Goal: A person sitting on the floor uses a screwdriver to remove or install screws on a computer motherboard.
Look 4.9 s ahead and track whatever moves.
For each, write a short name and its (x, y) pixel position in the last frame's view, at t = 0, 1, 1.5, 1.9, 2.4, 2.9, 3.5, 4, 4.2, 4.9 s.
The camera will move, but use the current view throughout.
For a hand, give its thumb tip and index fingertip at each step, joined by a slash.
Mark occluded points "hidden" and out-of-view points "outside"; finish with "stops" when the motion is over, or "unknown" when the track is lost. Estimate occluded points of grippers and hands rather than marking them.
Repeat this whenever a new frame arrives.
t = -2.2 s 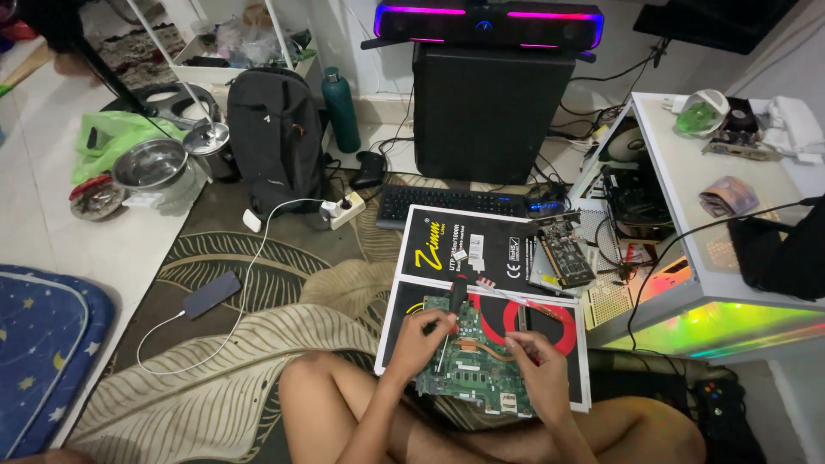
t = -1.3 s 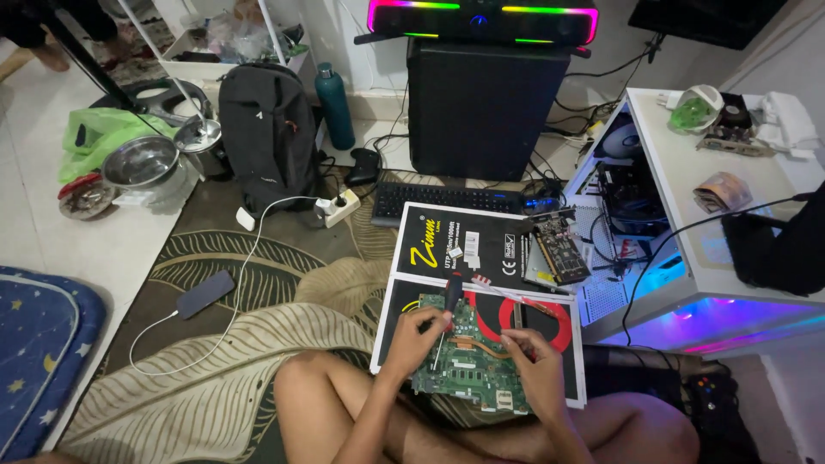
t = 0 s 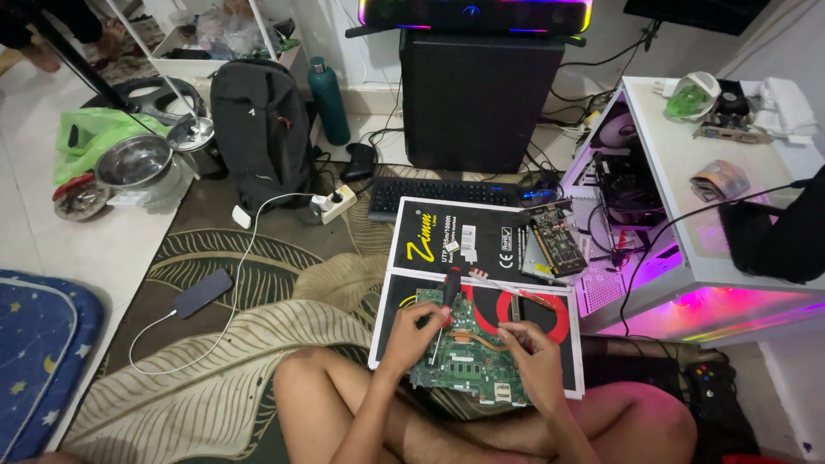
right hand: (501, 335)/(497, 330) (502, 335)/(499, 325) (501, 336)/(498, 328) (501, 338)/(498, 332) (502, 336)/(499, 328) (502, 336)/(499, 329) (501, 341)/(502, 328) (484, 346)/(482, 342) (481, 346)/(481, 342) (479, 348)/(478, 348)

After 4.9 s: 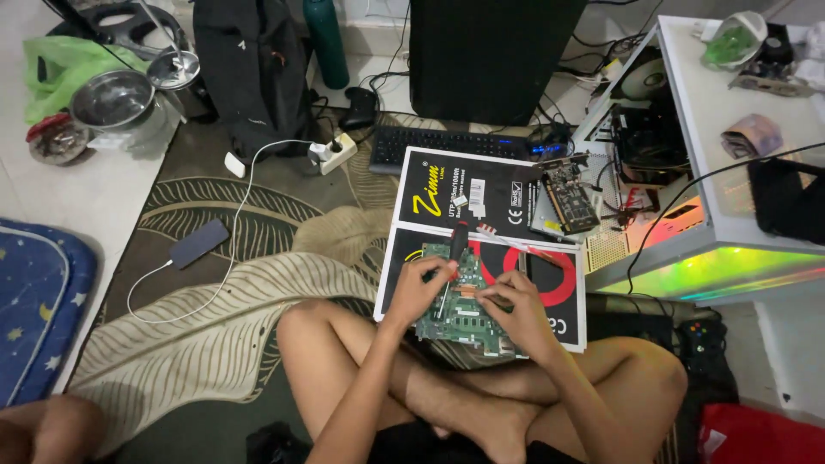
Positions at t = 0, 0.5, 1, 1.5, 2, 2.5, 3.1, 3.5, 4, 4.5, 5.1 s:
red and black screwdriver: (452, 264) (452, 264) (451, 263) (451, 260) (450, 260) (453, 267) (513, 270) (512, 292) (512, 290) (510, 287) (489, 279)
left hand: (455, 267)/(453, 280) (452, 269)/(451, 281) (452, 266)/(453, 277) (452, 264)/(452, 276) (450, 264)/(451, 273) (453, 267)/(450, 282) (469, 285)/(472, 272) (474, 299)/(478, 281) (474, 301)/(479, 283) (475, 300)/(478, 284) (472, 306)/(471, 296)
right hand: (480, 297)/(480, 297) (485, 304)/(483, 301) (488, 321)/(479, 297) (483, 324)/(478, 293) (483, 323)/(479, 297) (499, 287)/(511, 299) (531, 262)/(559, 229) (522, 296)/(551, 271) (518, 293)/(542, 267) (518, 287)/(544, 259) (474, 280)/(504, 271)

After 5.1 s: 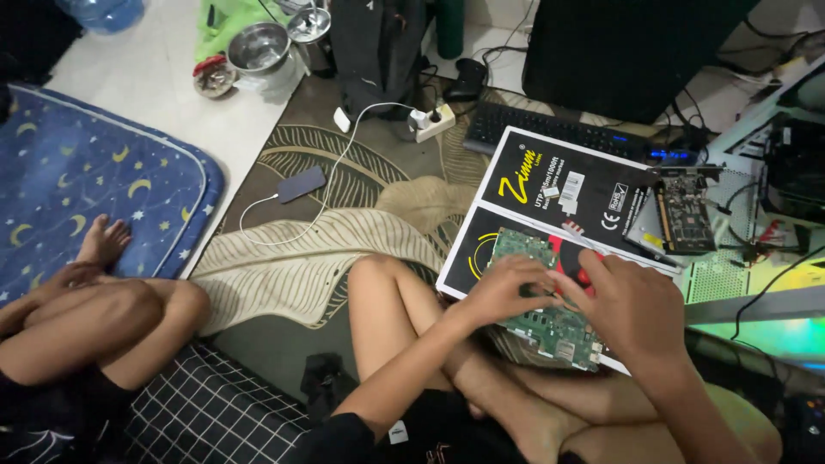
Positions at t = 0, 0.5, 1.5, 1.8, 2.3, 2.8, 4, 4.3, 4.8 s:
right hand: (562, 277)/(599, 274) (606, 293)/(581, 251) (569, 295)/(603, 279) (598, 299)/(581, 264) (626, 320)/(581, 272) (584, 297)/(611, 286) (582, 299)/(581, 278) (579, 297)/(572, 272) (573, 298)/(571, 266)

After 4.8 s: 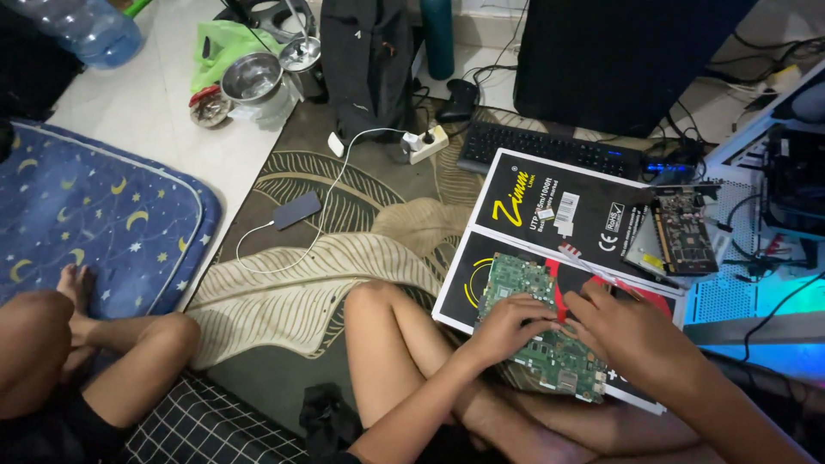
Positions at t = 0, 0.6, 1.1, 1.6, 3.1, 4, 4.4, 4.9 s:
green motherboard with copper heat pipe: (543, 327) (543, 328) (544, 327) (557, 335) (552, 327) (556, 327) (568, 345) (580, 377)
red and black screwdriver: (571, 313) (563, 314) (562, 326) (684, 418) (580, 271) (593, 275) stops
toothbrush with red and white bristles: (606, 273) (606, 273) (606, 273) (606, 273) (606, 273) (649, 267) (679, 286) (730, 386)
left hand: (554, 329)/(556, 320) (555, 329)/(560, 318) (556, 329)/(562, 320) (551, 314)/(565, 312) (509, 287)/(513, 282) (508, 347)/(496, 345) (514, 367)/(523, 362) (516, 381)/(526, 384)
right hand: (577, 331)/(573, 299) (578, 322)/(580, 296) (578, 325)/(576, 292) (708, 447)/(698, 442) (570, 283)/(582, 274) (663, 294)/(660, 280) (665, 296)/(672, 287) (672, 380)/(702, 396)

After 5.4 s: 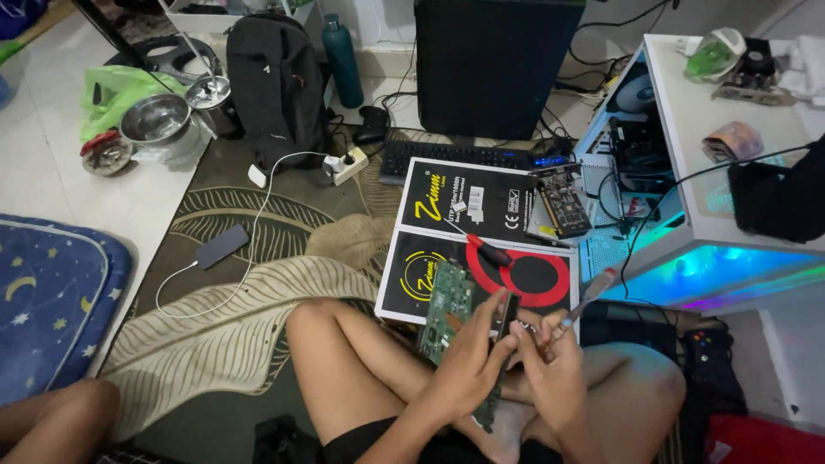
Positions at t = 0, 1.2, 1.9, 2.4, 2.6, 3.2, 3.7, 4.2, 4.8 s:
green motherboard with copper heat pipe: (459, 333) (476, 349) (474, 347) (488, 355) (495, 353) (489, 342) (478, 296) (446, 253) (479, 287)
toothbrush with red and white bristles: (567, 321) (574, 336) (565, 315) (576, 298) (571, 306) (548, 376) (568, 351) (528, 343) (511, 311)
left hand: (511, 340)/(503, 293) (480, 288)/(497, 287) (480, 283)/(482, 275) (493, 291)/(489, 279) (504, 295)/(499, 285) (532, 300)/(533, 283) (437, 384)/(456, 361) (438, 279)/(442, 275) (457, 285)/(456, 278)
right hand: (517, 334)/(538, 339) (578, 341)/(572, 330) (578, 327)/(574, 316) (596, 309)/(590, 303) (587, 318)/(579, 307) (537, 398)/(543, 376) (531, 375)/(523, 367) (529, 363)/(521, 336) (542, 316)/(529, 307)

